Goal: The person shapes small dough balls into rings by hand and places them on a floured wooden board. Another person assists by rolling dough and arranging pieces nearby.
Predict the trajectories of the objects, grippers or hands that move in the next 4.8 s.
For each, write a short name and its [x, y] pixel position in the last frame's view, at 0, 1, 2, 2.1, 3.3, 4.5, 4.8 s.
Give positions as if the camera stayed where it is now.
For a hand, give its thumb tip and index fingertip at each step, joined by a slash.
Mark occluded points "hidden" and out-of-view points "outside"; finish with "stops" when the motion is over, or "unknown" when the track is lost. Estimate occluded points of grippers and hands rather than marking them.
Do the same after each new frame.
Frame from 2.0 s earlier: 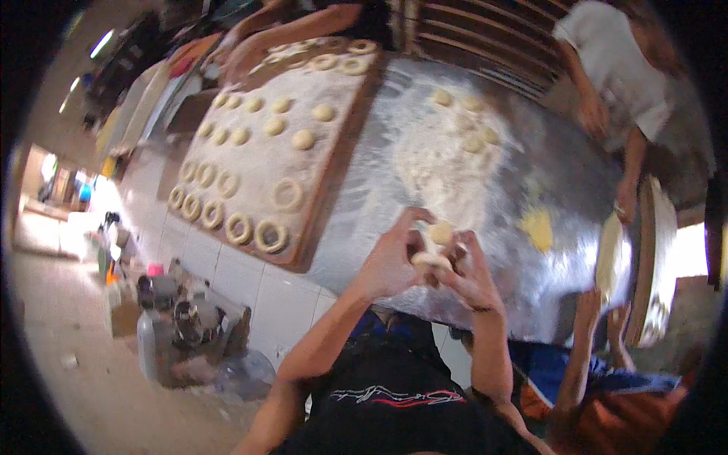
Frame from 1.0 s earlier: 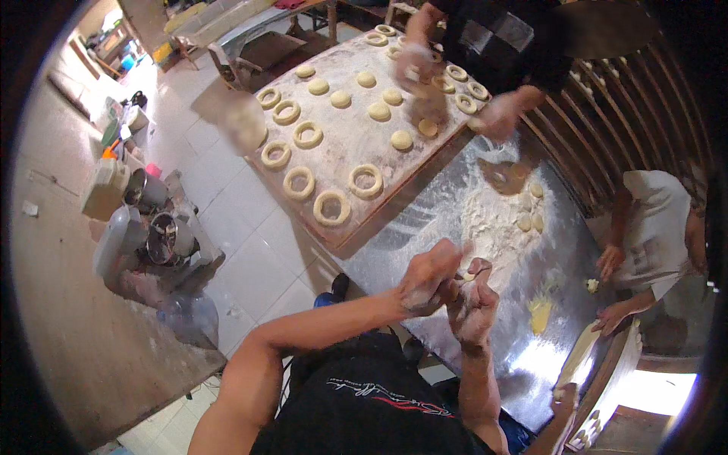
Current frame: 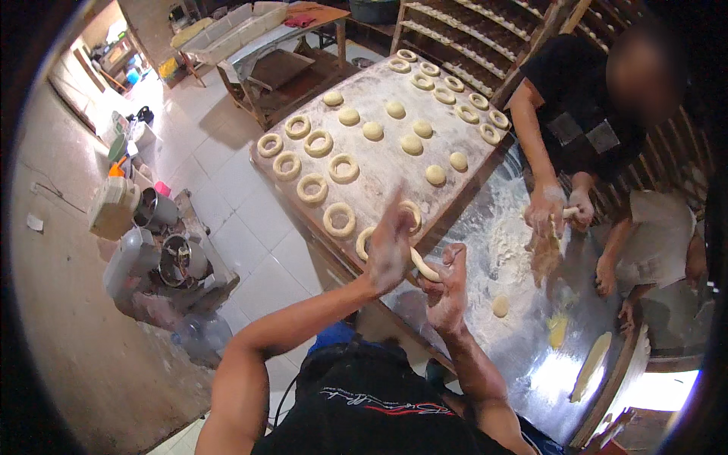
dough piece shaped into a ring: [423, 265] [373, 194] stops
dough piece shaped into a ring: [436, 175] [436, 175] [508, 294] [512, 299] [507, 303] [442, 223] [436, 193]
left hand: [408, 230]/[407, 197] [380, 144]/[377, 135] [511, 298]/[519, 272] [513, 306]/[524, 271] [497, 261]/[494, 230] [442, 192]/[439, 167] [430, 155]/[433, 146]
right hand: [434, 273]/[439, 253] [477, 176]/[484, 176] [510, 298]/[516, 289] [513, 300]/[517, 295] [533, 298]/[523, 293] [460, 206]/[444, 203] [453, 180]/[453, 174]

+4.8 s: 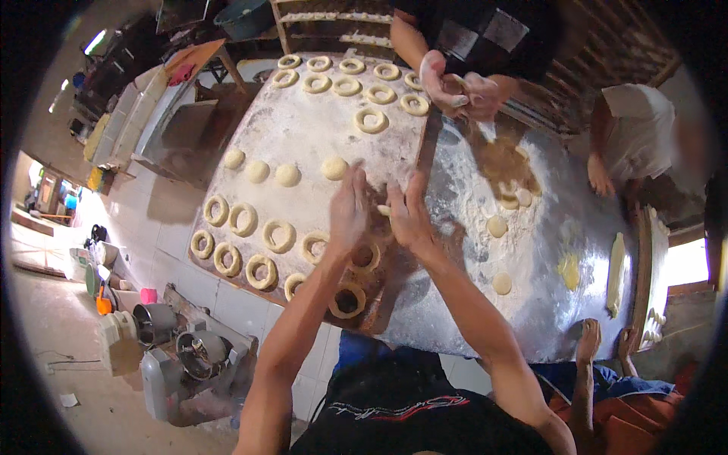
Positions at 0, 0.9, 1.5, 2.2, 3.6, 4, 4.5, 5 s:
dough piece shaped into a ring: [502, 283] [509, 290] [535, 293] [495, 286] [408, 273] [343, 209] [334, 211] [334, 211]
dough piece shaped into a ring: [288, 174] [288, 174] [288, 174] [288, 174] [288, 174] [288, 174] [393, 222] [481, 265]
left hand: [357, 174]/[357, 159] [502, 293]/[497, 285] [521, 280]/[529, 237] [459, 253]/[436, 223] [380, 244]/[374, 222] [324, 196]/[314, 178] [287, 184]/[275, 180] [478, 266]/[477, 256]
right hand: [395, 190]/[393, 178] [533, 304]/[530, 302] [524, 289]/[542, 282] [517, 265]/[505, 254] [414, 248]/[403, 243] [353, 192]/[356, 179] [323, 175]/[329, 155] [512, 233]/[528, 224]

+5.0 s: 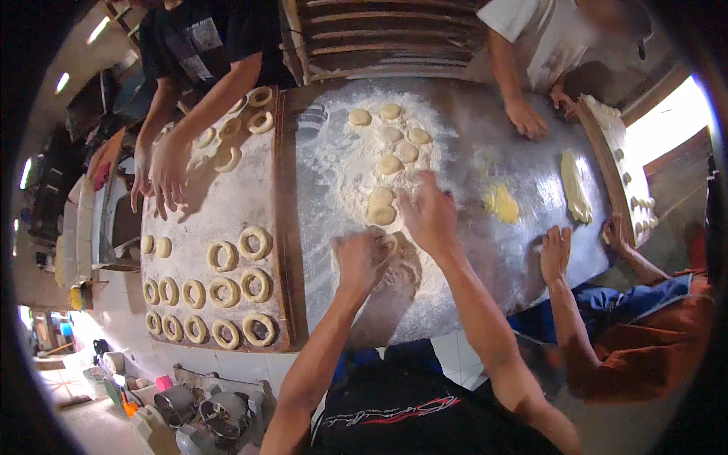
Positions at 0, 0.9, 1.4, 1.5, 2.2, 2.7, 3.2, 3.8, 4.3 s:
dough piece shaped into a ring: [387, 243] [387, 246] [356, 269] [358, 278] [362, 300] [246, 302] [197, 262] [195, 258] [193, 256]
small dough ball: [148, 245] [148, 245] [148, 245] [148, 245] [148, 245] [148, 245] [148, 245] [256, 252] [400, 256]
small dough ball: [164, 247] [164, 247] [164, 247] [164, 247] [164, 247] [164, 247] [164, 247] [274, 238] [411, 227]
left hand: [385, 246]/[379, 235] [386, 261]/[360, 199] [308, 246]/[280, 223] [310, 255]/[271, 232] [307, 276]/[260, 256] [217, 293]/[181, 273] [174, 257]/[168, 241] [162, 244]/[153, 247] [398, 260]/[386, 250]
right hand: [400, 198]/[416, 181] [393, 249]/[393, 218] [369, 254]/[365, 232] [384, 233]/[372, 232] [366, 261]/[361, 274] [252, 290]/[250, 273] [189, 246]/[190, 233] [162, 268]/[163, 258] [429, 218]/[439, 196]

